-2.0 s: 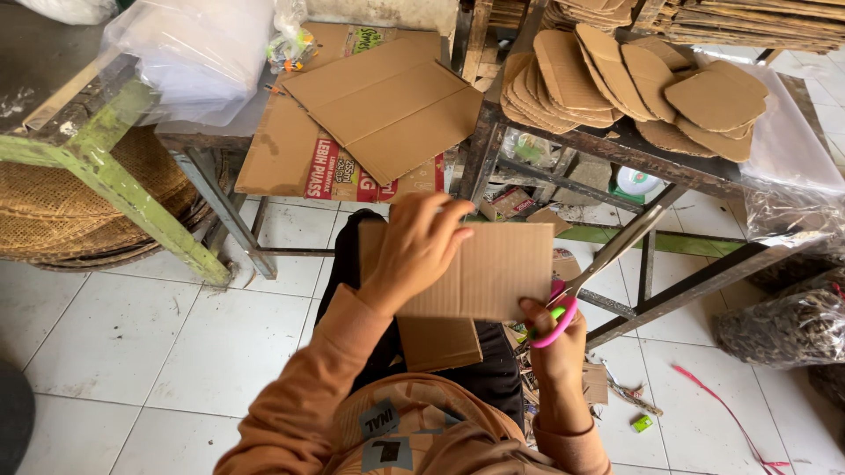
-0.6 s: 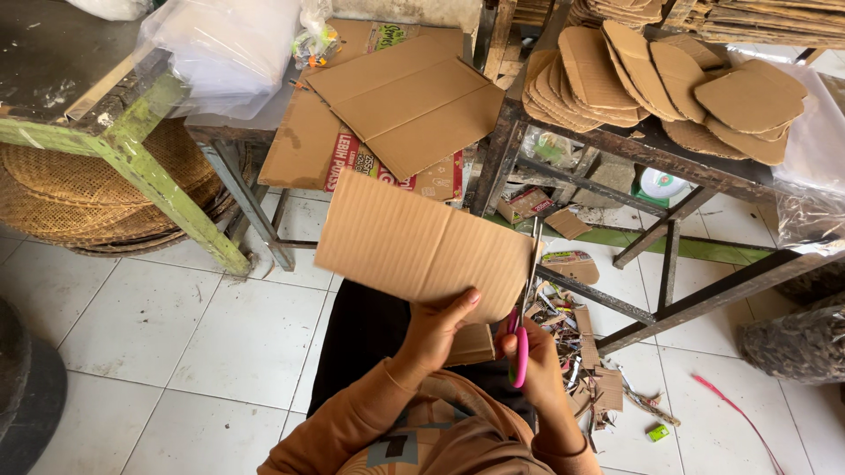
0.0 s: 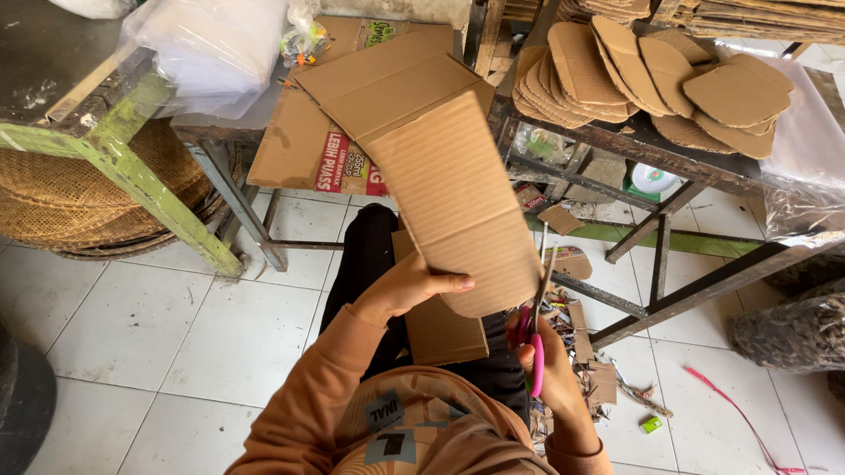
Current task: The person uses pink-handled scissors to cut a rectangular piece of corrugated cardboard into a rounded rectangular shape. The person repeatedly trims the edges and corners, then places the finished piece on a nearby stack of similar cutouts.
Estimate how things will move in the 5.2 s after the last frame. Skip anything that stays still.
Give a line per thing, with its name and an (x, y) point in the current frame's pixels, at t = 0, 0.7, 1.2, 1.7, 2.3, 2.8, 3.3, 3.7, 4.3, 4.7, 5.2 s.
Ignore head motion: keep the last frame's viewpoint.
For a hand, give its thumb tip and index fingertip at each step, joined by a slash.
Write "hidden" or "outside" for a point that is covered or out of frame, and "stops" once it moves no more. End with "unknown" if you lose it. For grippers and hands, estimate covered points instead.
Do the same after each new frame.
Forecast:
pink-handled scissors: (537, 309) (577, 291) (517, 301) (507, 312) (504, 323) (499, 322) (496, 322) (503, 302) (501, 300) (503, 287) (478, 343)
corrugated cardboard piece: (453, 206) (480, 255) (447, 282) (445, 288) (429, 283) (416, 283) (412, 293) (429, 269) (419, 250) (422, 251) (322, 237)
left hand: (470, 287)/(470, 240) (461, 324)/(473, 278) (406, 245)/(409, 252) (416, 249)/(412, 259) (428, 239)/(411, 242) (437, 242)/(415, 241) (445, 254)/(420, 250) (422, 235)/(410, 203) (450, 295)/(451, 287) (438, 299)/(442, 291) (381, 268)/(386, 271)
right hand: (529, 354)/(514, 338) (525, 325)/(528, 315) (496, 336)/(492, 319) (488, 340)/(494, 346) (491, 350)/(491, 355) (487, 351)/(488, 358) (484, 349)/(484, 352) (488, 328)/(487, 336) (482, 324)/(475, 322) (473, 315)/(490, 298) (507, 376)/(466, 389)

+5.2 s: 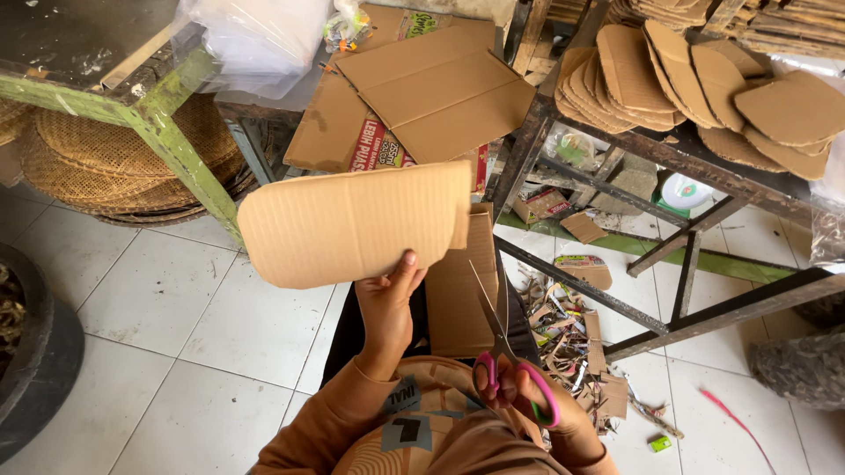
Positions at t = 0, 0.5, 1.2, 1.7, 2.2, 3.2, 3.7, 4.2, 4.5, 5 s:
pink-handled scissors: (500, 342) (496, 342) (522, 301) (557, 303) (592, 316) (563, 295) (580, 301) (585, 303) (590, 304) (599, 303)
corrugated cardboard piece: (354, 224) (377, 242) (425, 251) (472, 210) (546, 209) (500, 219) (512, 219) (516, 212) (529, 212) (559, 205)
left hand: (410, 259)/(414, 262) (428, 278)/(434, 296) (456, 305)/(459, 299) (474, 280)/(472, 249) (516, 265)/(523, 232) (521, 270)/(504, 254) (523, 278)/(506, 243) (517, 276)/(500, 237) (519, 279)/(505, 229) (525, 265)/(527, 187)
right hand: (529, 377)/(484, 387) (506, 371)/(487, 372) (520, 339)/(496, 336) (546, 344)/(530, 334) (577, 344)/(563, 342) (543, 314)/(529, 319) (565, 326)/(547, 327) (570, 328)/(551, 331) (578, 336)/(553, 320) (581, 327)/(562, 329)

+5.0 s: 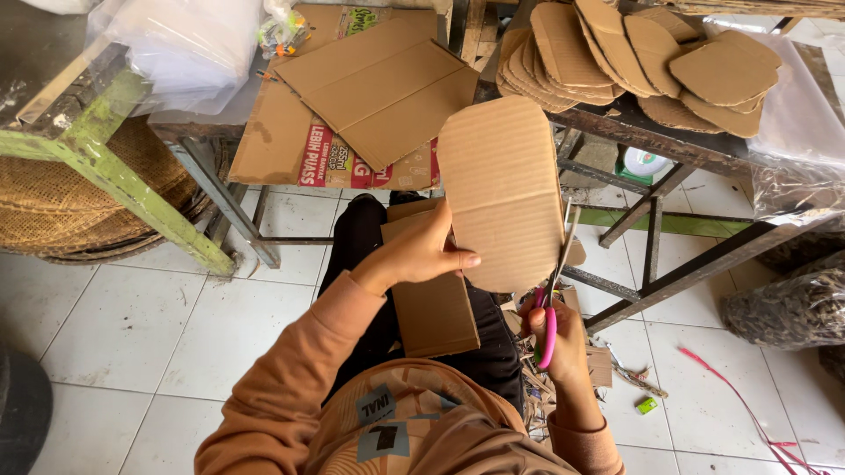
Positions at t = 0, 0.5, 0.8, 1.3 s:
pink-handled scissors: (553, 285) (599, 282) (621, 253) (628, 267)
corrugated cardboard piece: (500, 194) (612, 178) (649, 151) (619, 172)
left hand: (474, 258)/(468, 180) (570, 198)/(566, 179) (613, 173)/(607, 157) (568, 203)/(561, 185)
right hand: (536, 311)/(523, 315) (588, 290)/(564, 307) (621, 265)/(589, 275) (613, 280)/(589, 284)

